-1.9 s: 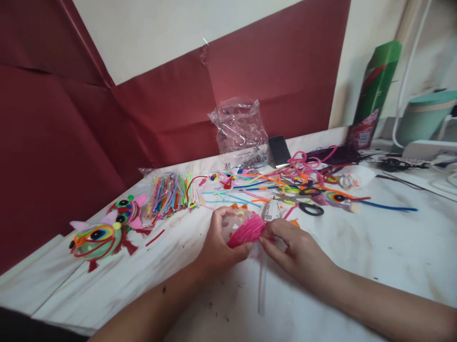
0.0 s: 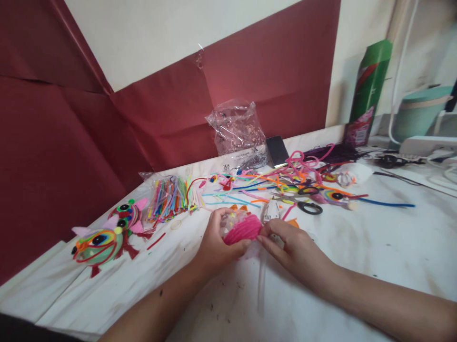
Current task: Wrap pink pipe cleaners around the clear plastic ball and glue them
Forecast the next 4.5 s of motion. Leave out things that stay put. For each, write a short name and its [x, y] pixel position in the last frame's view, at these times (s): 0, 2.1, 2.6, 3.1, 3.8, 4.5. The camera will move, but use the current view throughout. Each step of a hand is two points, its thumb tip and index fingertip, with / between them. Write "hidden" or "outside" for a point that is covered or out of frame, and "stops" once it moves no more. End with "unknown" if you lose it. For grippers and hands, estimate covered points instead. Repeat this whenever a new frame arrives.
clear plastic ball wrapped in pink pipe cleaners: [241, 229] [223, 224] stops
left hand: [249, 241]/[232, 214] [216, 217]/[211, 209] [219, 219]/[213, 209] stops

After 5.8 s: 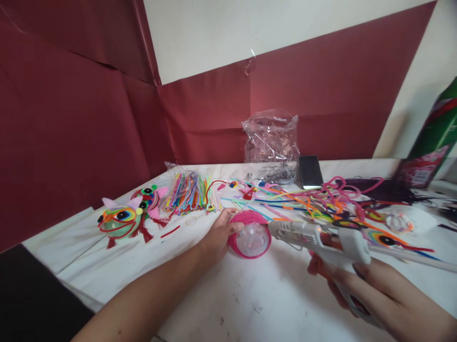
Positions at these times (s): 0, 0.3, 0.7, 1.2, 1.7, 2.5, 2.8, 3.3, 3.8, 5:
white hot glue gun: [322, 241] [320, 242] [320, 243] [318, 245] [314, 246] [320, 245] stops
right hand: [324, 263]/[333, 297] [322, 264]/[312, 278] [322, 263]/[311, 279] [319, 264]/[314, 286] [317, 269]/[311, 285] [327, 268]/[314, 281] [325, 267]/[313, 280] [319, 269]/[311, 282] [328, 265]/[314, 279] [325, 268]/[313, 283]

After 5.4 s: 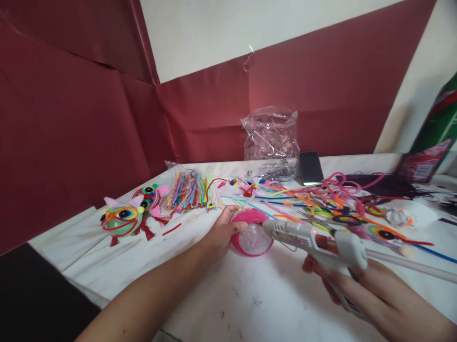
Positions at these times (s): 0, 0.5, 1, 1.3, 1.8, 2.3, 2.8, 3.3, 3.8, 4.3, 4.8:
right hand: [319, 263]/[311, 278] [323, 266]/[312, 280] [323, 263]/[314, 278] [322, 261]/[312, 275] [323, 260]/[315, 280] [323, 256]/[318, 281] [325, 259]/[321, 284] [320, 257]/[322, 284] [321, 259]/[317, 281] [322, 258]/[313, 278] [319, 259]/[309, 276]

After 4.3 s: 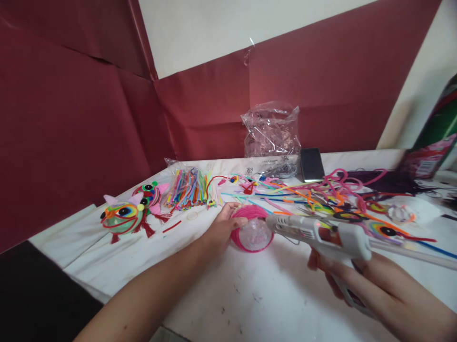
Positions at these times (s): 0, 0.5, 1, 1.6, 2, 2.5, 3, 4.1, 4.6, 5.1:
clear plastic ball wrapped in pink pipe cleaners: [253, 229] [252, 230] [252, 229] [252, 229] [251, 228] [250, 226] [241, 217] [255, 229] [256, 228] [258, 232]
white hot glue gun: [321, 235] [317, 239] [316, 240] [319, 238] [322, 235] [329, 236] [286, 266] [284, 277] stops
left hand: [249, 221]/[240, 208] [249, 221]/[241, 207] [250, 221]/[242, 208] [249, 220]/[241, 207] [247, 219]/[239, 208] [243, 216]/[236, 207] [236, 213]/[227, 200] [258, 245]/[250, 209] [261, 242]/[247, 207] [262, 247]/[250, 211]
right hand: [323, 255]/[314, 274] [321, 256]/[310, 273] [317, 259]/[308, 274] [323, 257]/[315, 278] [325, 252]/[316, 274] [330, 257]/[316, 265] [321, 287]/[298, 276] [270, 234]/[274, 229] [283, 231]/[277, 225] [278, 236]/[275, 227]

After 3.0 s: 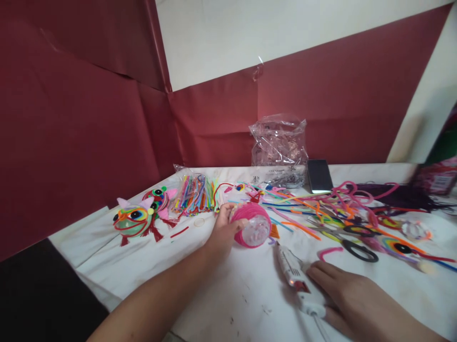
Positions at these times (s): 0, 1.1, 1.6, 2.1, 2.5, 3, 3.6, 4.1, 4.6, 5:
clear plastic ball wrapped in pink pipe cleaners: [251, 225] [266, 238] [266, 237] [268, 241] [267, 237] [266, 243] [249, 227] [250, 225] [242, 219] [240, 213]
white hot glue gun: [296, 278] [296, 288] [296, 288] [296, 288] [296, 288] [296, 288] [292, 278] [420, 250] outside outside
long pink pipe cleaner: hidden hidden hidden hidden hidden hidden [385, 184] [385, 184] [385, 184] [371, 182]
left hand: [246, 221]/[237, 207] [269, 254]/[260, 218] [272, 251]/[257, 216] [273, 256]/[260, 220] [272, 248]/[256, 216] [269, 244]/[256, 217] [250, 222]/[244, 207] [251, 218]/[243, 204] [244, 211]/[235, 201] [242, 206]/[234, 199]
right hand: [334, 303]/[309, 289] [280, 244]/[284, 239] [294, 241]/[289, 235] [289, 246]/[285, 237] [291, 239]/[284, 231] [288, 251]/[278, 237] [337, 329]/[315, 292] outside/[456, 268] outside [385, 175]/[382, 177]

